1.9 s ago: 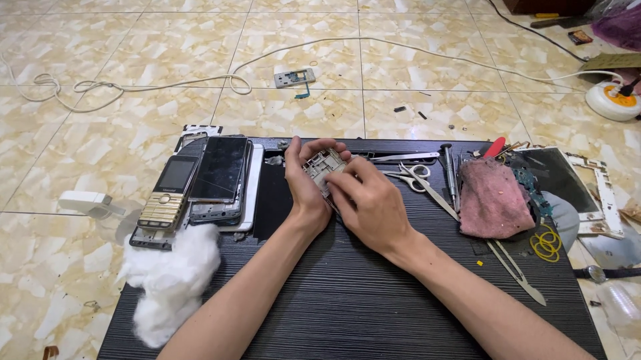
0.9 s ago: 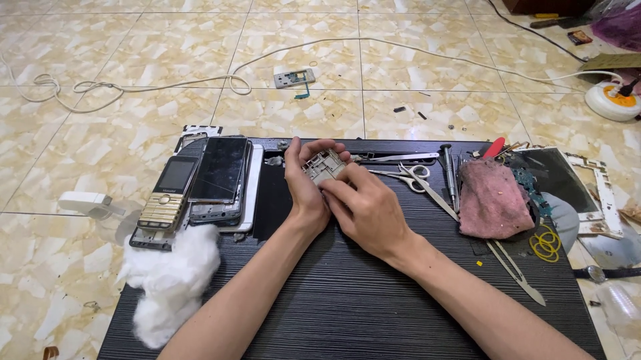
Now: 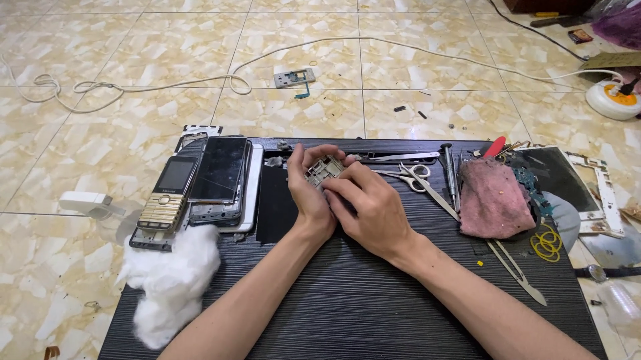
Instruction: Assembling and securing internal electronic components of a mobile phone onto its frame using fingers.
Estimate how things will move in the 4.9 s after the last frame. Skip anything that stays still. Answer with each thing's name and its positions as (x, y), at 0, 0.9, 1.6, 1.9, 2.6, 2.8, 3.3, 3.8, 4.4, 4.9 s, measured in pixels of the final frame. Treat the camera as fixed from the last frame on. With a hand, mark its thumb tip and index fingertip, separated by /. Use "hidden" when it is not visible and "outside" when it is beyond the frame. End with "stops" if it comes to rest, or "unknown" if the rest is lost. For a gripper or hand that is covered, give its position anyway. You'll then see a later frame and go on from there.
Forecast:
left hand: (293, 148)/(333, 148) (300, 146)/(335, 141) (318, 160)/(344, 141) stops

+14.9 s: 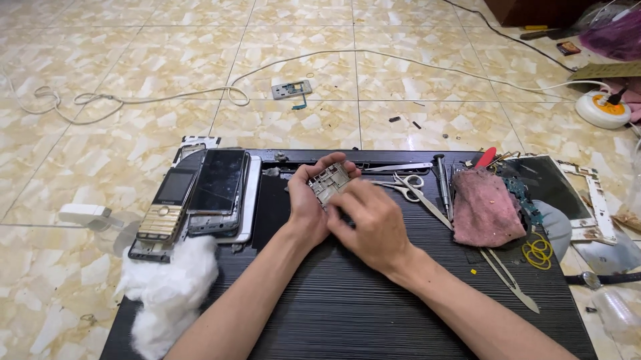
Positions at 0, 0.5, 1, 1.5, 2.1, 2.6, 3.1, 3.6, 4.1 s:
right hand: (327, 205)/(331, 204) (329, 202)/(332, 202) (333, 199)/(337, 201) (338, 196)/(341, 199) (332, 204)/(334, 207) (334, 202)/(336, 205) (335, 200)/(337, 203) (332, 198)/(335, 201) (333, 195)/(337, 196)

